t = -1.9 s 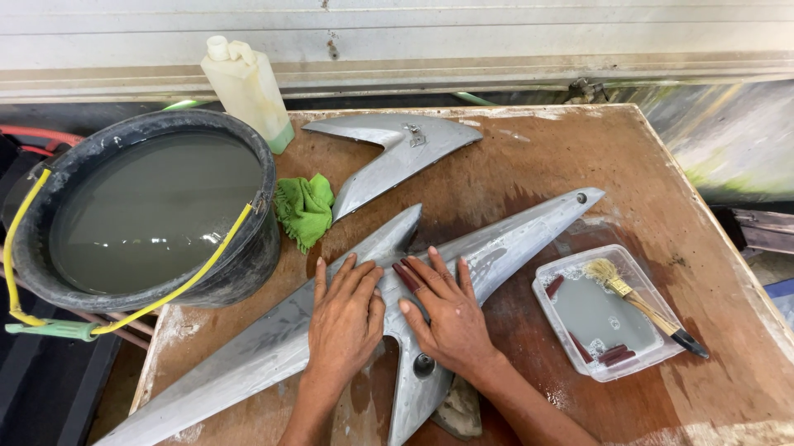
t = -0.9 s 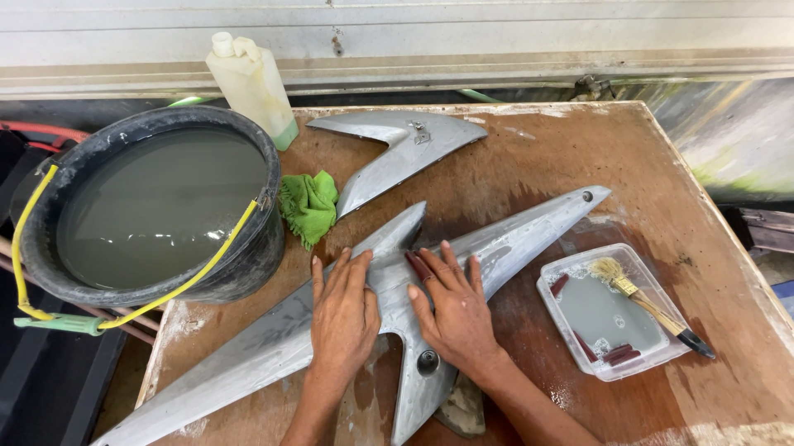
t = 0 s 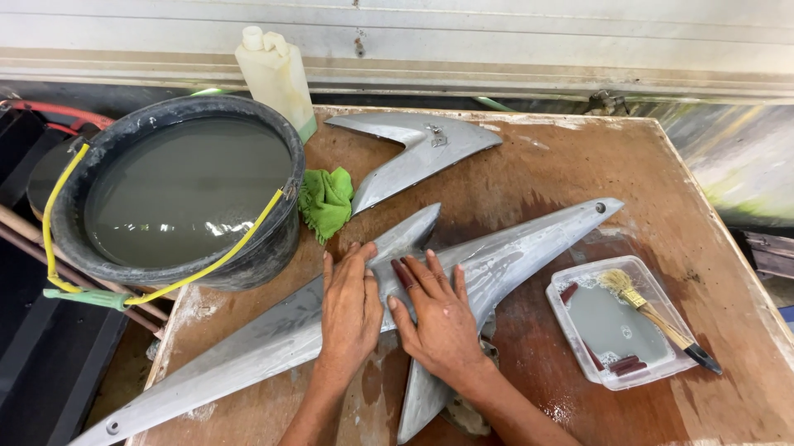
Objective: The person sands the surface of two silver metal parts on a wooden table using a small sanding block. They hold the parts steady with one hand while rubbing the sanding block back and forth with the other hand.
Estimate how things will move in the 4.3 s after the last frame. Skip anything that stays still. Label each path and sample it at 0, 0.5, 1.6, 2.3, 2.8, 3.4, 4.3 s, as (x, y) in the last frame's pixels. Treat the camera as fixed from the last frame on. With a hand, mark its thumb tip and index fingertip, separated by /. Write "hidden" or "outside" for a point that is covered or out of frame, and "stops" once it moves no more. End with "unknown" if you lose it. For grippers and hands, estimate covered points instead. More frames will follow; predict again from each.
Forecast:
small dark red sanding block: (403, 273) (393, 275) (447, 261) (472, 257) (463, 260) (603, 276) (584, 288)
left hand: (368, 285)/(375, 252) (366, 282)/(372, 253) (417, 294)/(408, 271) (425, 299)/(418, 271) (424, 299)/(415, 267) (565, 337)/(552, 285) (601, 349)/(591, 299)
right hand: (393, 302)/(399, 265) (387, 300)/(391, 268) (440, 288)/(446, 256) (460, 279)/(468, 245) (453, 286)/(459, 256) (598, 302)/(600, 272) (597, 325)/(592, 289)

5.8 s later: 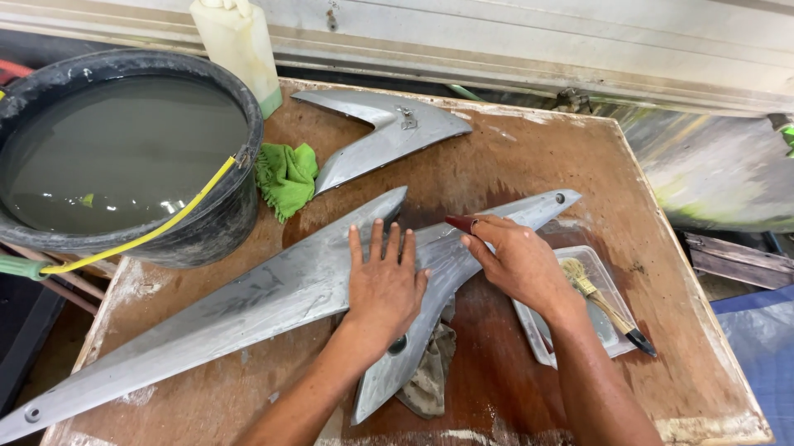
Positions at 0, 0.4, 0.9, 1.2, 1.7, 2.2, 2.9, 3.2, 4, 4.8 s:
small dark red sanding block: (460, 223) (446, 233) (437, 242) (421, 246) (429, 243) (423, 248) (437, 239) (433, 239) (460, 231) (444, 239)
left hand: (425, 274)/(406, 236) (434, 276)/(418, 239) (425, 283)/(410, 245) (394, 278)/(378, 242) (390, 277)/(378, 245) (376, 281)/(375, 253) (368, 287)/(378, 260) (368, 285)/(378, 260) (377, 280)/(378, 257) (385, 282)/(379, 249)
right hand: (468, 241)/(474, 250) (444, 246)/(450, 258) (430, 264)/(439, 266) (417, 273)/(415, 249) (421, 263)/(423, 249) (415, 274)/(420, 248) (427, 265)/(432, 245) (427, 262)/(431, 233) (447, 253)/(455, 246) (436, 262)/(443, 231)

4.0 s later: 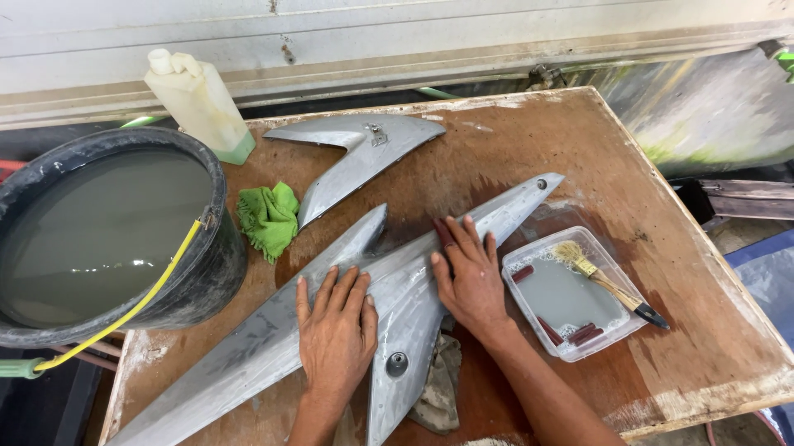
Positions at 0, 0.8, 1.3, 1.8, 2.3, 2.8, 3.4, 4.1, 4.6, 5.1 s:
small dark red sanding block: (443, 233) (428, 245) (426, 246) (406, 266) (410, 262) (413, 275) (374, 320) (377, 318) (358, 338) (355, 344)
left hand: (366, 301)/(363, 278) (375, 302)/(363, 270) (362, 304)/(361, 272) (350, 308)/(357, 271) (377, 304)/(362, 276) (356, 302)/(365, 280) (338, 305)/(347, 269) (340, 310)/(355, 270) (332, 307)/(344, 265) (330, 305)/(334, 264)
right hand: (434, 258)/(443, 248) (424, 270)/(426, 237) (419, 274)/(423, 237) (401, 301)/(404, 263) (408, 293)/(406, 260) (411, 314)/(411, 265) (382, 365)/(371, 313) (388, 353)/(369, 308) (372, 375)/(350, 333) (363, 380)/(346, 338)

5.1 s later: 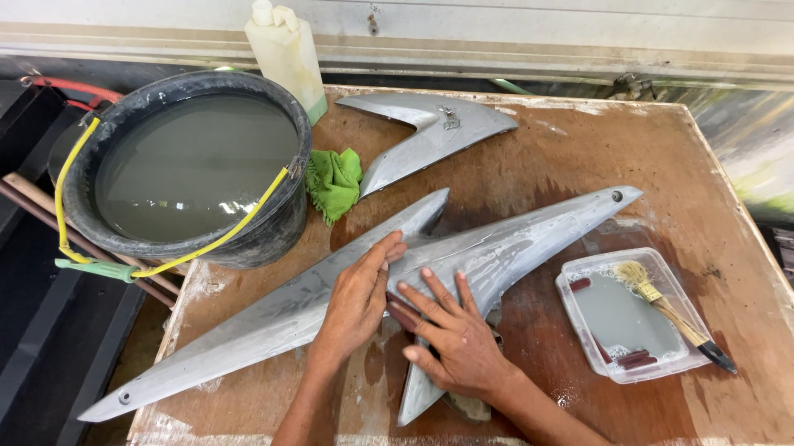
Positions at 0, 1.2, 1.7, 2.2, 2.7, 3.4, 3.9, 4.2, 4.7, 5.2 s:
small dark red sanding block: (402, 312) (401, 298) (425, 275) (417, 297) (441, 278) (455, 270) (436, 285) (429, 292) (446, 275) (421, 294)
right hand: (406, 347)/(393, 306) (401, 334)/(392, 293) (421, 309)/(422, 282) (424, 334)/(410, 289) (444, 311)/(436, 282) (450, 303)/(451, 274) (435, 320)/(432, 285) (431, 326)/(422, 285) (446, 308)/(444, 276) (422, 331)/(417, 292)

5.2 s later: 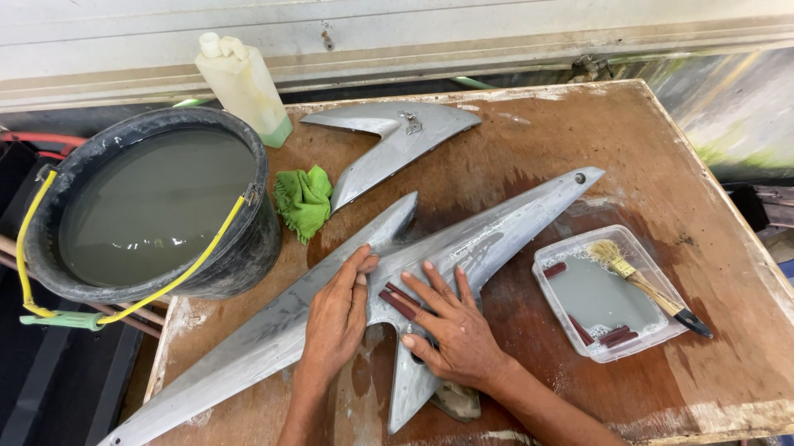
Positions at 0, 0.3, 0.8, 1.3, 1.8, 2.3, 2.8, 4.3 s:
small dark red sanding block: (398, 301) (397, 301) (422, 271) (412, 276) (394, 296) (432, 263) (415, 282) (413, 283)
right hand: (402, 338)/(395, 299) (402, 336)/(397, 306) (423, 303)/(419, 265) (413, 311)/(406, 268) (399, 330)/(386, 289) (429, 297)/(431, 254) (418, 317)/(412, 277) (418, 316)/(408, 276)

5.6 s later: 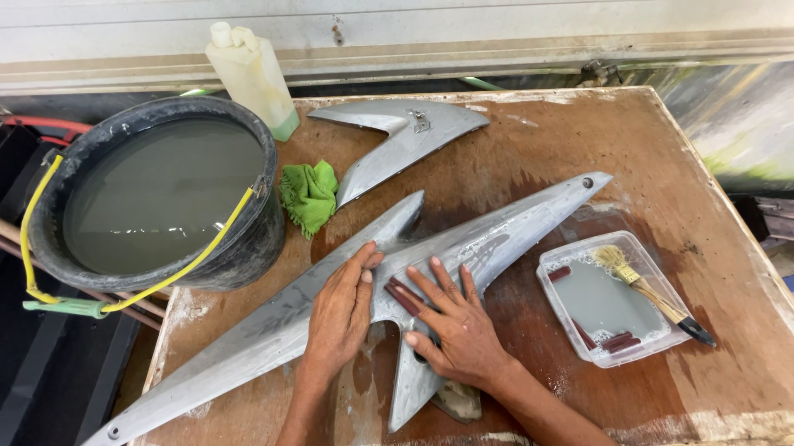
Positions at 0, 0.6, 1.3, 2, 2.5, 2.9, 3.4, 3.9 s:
small dark red sanding block: (403, 296) (433, 274) (467, 253) (472, 250) (451, 269) (456, 265) (451, 266) (473, 260)
right hand: (405, 333)/(397, 288) (431, 308)/(432, 266) (458, 283)/(465, 242) (460, 279)/(474, 241) (448, 298)/(447, 257) (450, 297)/(454, 253) (446, 299)/(449, 254) (466, 295)/(472, 252)

